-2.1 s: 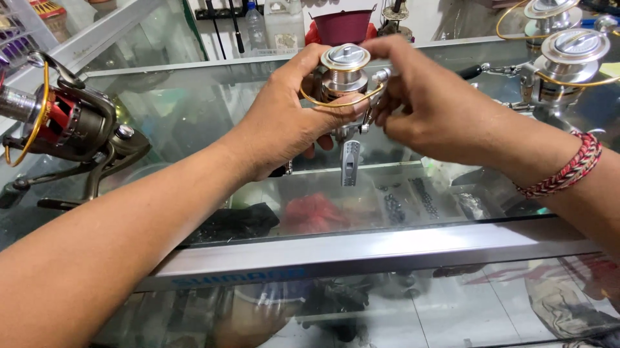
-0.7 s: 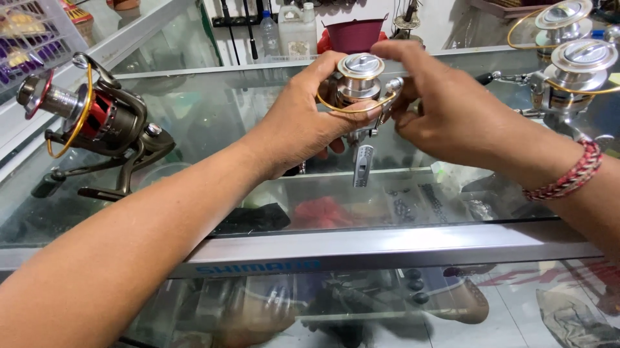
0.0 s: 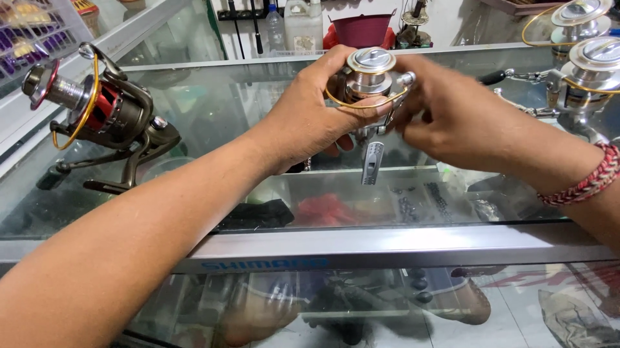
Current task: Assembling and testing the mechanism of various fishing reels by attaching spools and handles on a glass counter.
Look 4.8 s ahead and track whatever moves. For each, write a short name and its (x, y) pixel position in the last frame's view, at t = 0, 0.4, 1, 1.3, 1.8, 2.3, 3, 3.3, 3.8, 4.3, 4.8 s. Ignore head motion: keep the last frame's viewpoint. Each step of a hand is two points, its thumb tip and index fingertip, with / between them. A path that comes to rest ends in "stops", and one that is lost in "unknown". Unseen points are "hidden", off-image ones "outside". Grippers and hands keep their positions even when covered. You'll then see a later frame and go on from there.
small silver spinning reel: (369, 100) (368, 99) (369, 102) (369, 102) (356, 78) (352, 75) (358, 84) (359, 86) (364, 93) (365, 97) (364, 90)
left hand: (388, 107)/(380, 69) (386, 104)/(378, 70) (387, 107)/(381, 71) (388, 109)/(382, 68) (379, 69)/(364, 50) (373, 68)/(362, 40) (379, 79)/(369, 51) (381, 83)/(373, 48) (386, 92)/(376, 61) (387, 96)/(376, 65) (388, 91)/(381, 46)
right hand: (412, 132)/(373, 80) (408, 133)/(372, 78) (407, 134)/(375, 64) (407, 132)/(372, 71) (382, 122)/(385, 123) (381, 143)/(378, 122) (376, 128)/(367, 134) (378, 122)/(356, 115) (382, 133)/(381, 63) (380, 140)/(377, 75) (386, 127)/(380, 62)

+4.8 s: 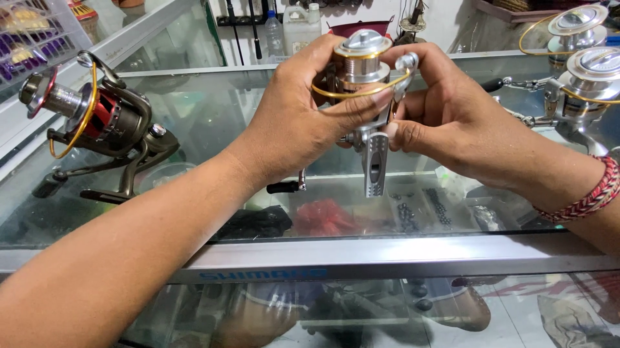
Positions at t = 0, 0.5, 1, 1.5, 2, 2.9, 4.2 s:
left hand: (389, 98)/(382, 52) (388, 100)/(378, 62) (389, 104)/(380, 58) (387, 105)/(380, 63) (388, 103)/(381, 57) (387, 109)/(380, 68) (384, 108)/(376, 72)
right hand: (387, 133)/(380, 68) (385, 135)/(380, 65) (382, 137)/(378, 64) (383, 142)/(374, 60) (380, 138)/(375, 61) (380, 146)/(372, 77) (377, 143)/(371, 70)

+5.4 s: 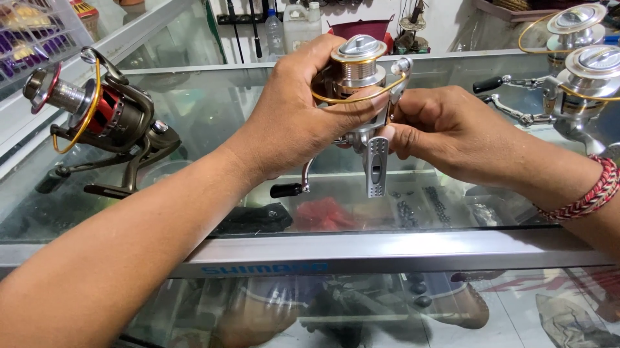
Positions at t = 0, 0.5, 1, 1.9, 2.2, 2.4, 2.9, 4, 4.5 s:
small silver spinning reel: (362, 99) (355, 92) (406, 106) (415, 129) (405, 136) (393, 148) (428, 129) (437, 140) (493, 157)
left hand: (387, 99)/(378, 63) (376, 91)/(363, 60) (410, 136)/(394, 40) (343, 243)/(340, 221) (336, 232)/(328, 217) (317, 219)/(309, 199) (317, 201)/(323, 186) (347, 255)/(330, 247) (350, 295)/(325, 274)
right hand: (382, 132)/(396, 150) (404, 139)/(393, 124) (420, 181)/(468, 224) (414, 194)/(469, 249) (395, 187)/(459, 232) (381, 216)/(456, 248) (440, 224)/(489, 271) (377, 264)/(474, 297) (452, 306)/(559, 330)

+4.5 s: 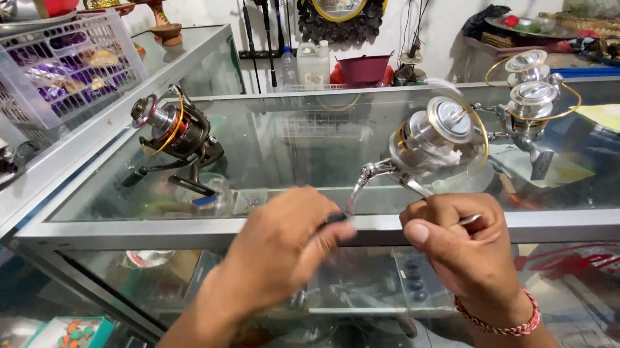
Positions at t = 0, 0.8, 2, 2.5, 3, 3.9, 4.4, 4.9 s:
small silver spinning reel: (426, 148) (407, 184) (388, 196) (420, 184) (404, 209) (335, 230) (350, 232) (423, 202)
left hand: (349, 229)/(335, 226) (361, 290)/(344, 277) (303, 202)/(297, 186) (365, 292)/(365, 289) (364, 251)/(351, 206) (342, 243)/(356, 212) (362, 247)/(363, 212) (376, 248)/(366, 171)
right hand: (406, 231)/(467, 244) (403, 274)/(463, 277) (390, 302)/(452, 297) (415, 291)/(466, 292) (388, 321)/(446, 311) (379, 255)/(366, 231) (388, 255)/(373, 240) (448, 281)/(463, 306)

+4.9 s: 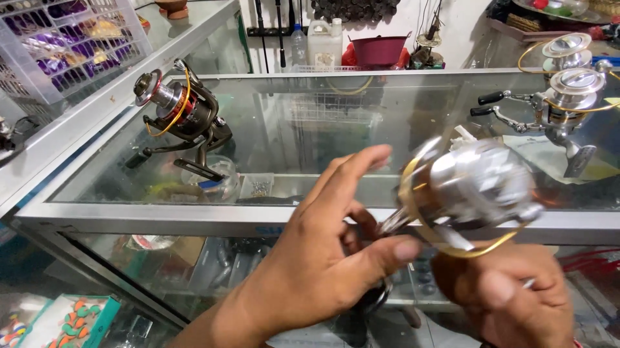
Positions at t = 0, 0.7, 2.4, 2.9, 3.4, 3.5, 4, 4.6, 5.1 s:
small silver spinning reel: (460, 198) (432, 149) (446, 80) (448, 85) (449, 85) (449, 85) (449, 85) (449, 85) (456, 92)
dark gray and red spinning reel: (191, 112) (191, 112) (191, 112) (191, 112) (191, 112) (191, 112) (190, 115) (358, 109) (362, 106)
left hand: (412, 251)/(395, 161) (355, 156)/(351, 154) unknown
right hand: (488, 289)/(497, 313) (452, 230)/(440, 239) (456, 120)/(441, 122) (450, 128)/(444, 126) (457, 148)/(478, 131) (458, 154)/(476, 137) (444, 167)/(440, 166) (439, 95)/(434, 61) (452, 105)/(440, 88)

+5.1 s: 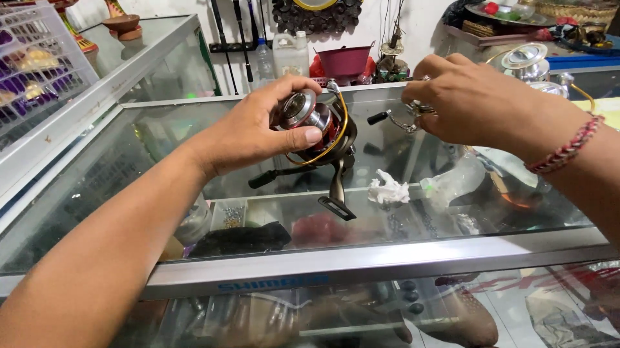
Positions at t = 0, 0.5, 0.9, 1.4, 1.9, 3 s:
dark gray and red spinning reel: (325, 133) (320, 133) (323, 137) (321, 140) (316, 144) (314, 145)
left hand: (318, 137)/(322, 98) (312, 141)/(331, 121) (313, 140)/(331, 126) (323, 142)/(330, 147) (318, 146)/(332, 137) (320, 146)/(330, 144)
right hand: (418, 122)/(405, 104) (349, 160)/(357, 162) (346, 161)/(333, 155) (344, 167)/(337, 165) (343, 172)/(352, 168) (377, 146)/(351, 104)

